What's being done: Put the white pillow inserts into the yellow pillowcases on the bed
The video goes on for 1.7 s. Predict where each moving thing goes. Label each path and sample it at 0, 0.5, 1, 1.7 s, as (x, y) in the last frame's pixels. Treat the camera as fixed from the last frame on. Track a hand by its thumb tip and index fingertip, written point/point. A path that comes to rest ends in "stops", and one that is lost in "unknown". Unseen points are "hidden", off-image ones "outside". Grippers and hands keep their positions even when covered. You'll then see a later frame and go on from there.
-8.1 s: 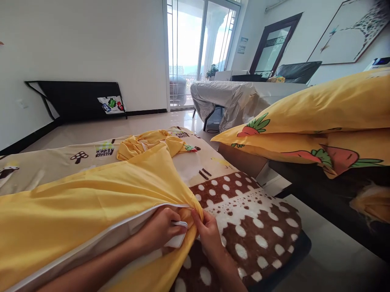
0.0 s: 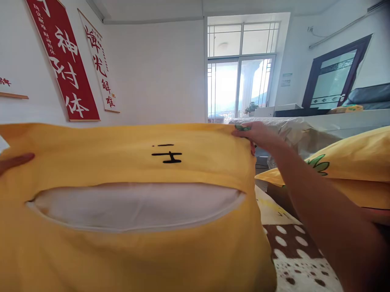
yellow carrot-print pillowcase: (137, 174) (146, 233) (155, 225) (163, 237)
white pillow insert: (137, 207) (146, 207) (144, 212) (170, 225)
right hand: (230, 136)/(236, 139) (188, 196)/(188, 187) (193, 208)/(194, 207) (192, 195)/(192, 193)

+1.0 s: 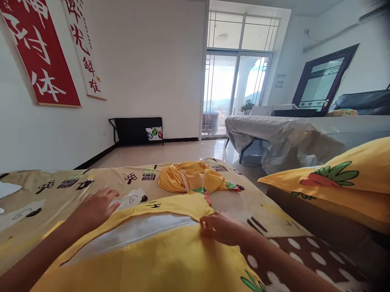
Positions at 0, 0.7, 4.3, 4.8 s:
yellow carrot-print pillowcase: (149, 251) (159, 261) (142, 231) (142, 230)
white pillow insert: (134, 232) (167, 242) (170, 258) (170, 258)
left hand: (115, 201)/(116, 200) (176, 202)/(177, 205) (199, 217)/(199, 204) (205, 232)/(208, 233)
right hand: (199, 225)/(199, 221) (193, 202)/(193, 200) (211, 207)/(200, 196) (207, 207)/(193, 200)

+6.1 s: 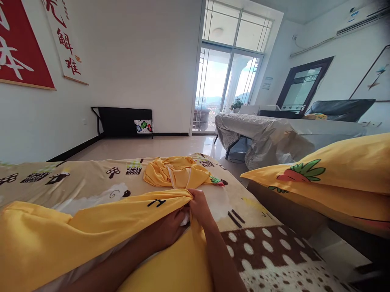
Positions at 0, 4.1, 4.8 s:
yellow carrot-print pillowcase: (116, 225) (127, 237) (127, 248)
white pillow insert: (91, 265) outside outside
right hand: (190, 202)/(184, 204) (198, 155)/(200, 151) (198, 157)/(199, 149)

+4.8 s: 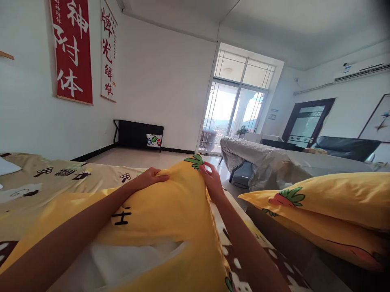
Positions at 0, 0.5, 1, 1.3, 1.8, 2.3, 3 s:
yellow carrot-print pillowcase: (146, 223) (141, 215) (140, 210) (139, 198) (139, 232) (129, 236) (126, 245)
white pillow insert: (122, 262) (115, 255) (118, 252) (115, 238) (118, 223) (117, 212) (157, 227)
left hand: (170, 178)/(168, 183) (158, 166)/(154, 173) (157, 159)/(157, 162) (151, 157)/(149, 160) (130, 175)/(126, 180) (103, 197)/(105, 198) (135, 232)/(140, 234)
right hand: (199, 170)/(201, 165) (196, 186)/(198, 194) (196, 207)/(195, 212) (199, 230)/(196, 229) (205, 226)/(203, 231) (193, 216)/(192, 213) (184, 265)/(189, 255)

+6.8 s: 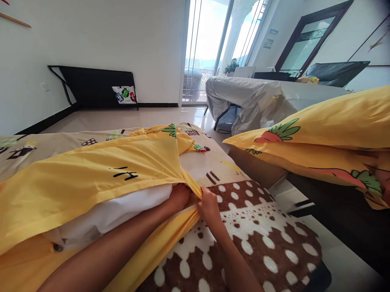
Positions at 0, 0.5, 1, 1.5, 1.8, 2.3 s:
right hand: (204, 201)/(196, 194) (194, 192)/(192, 190) (199, 196)/(196, 192) (201, 200)/(196, 197) (199, 196)/(195, 191) (195, 189)/(194, 186)

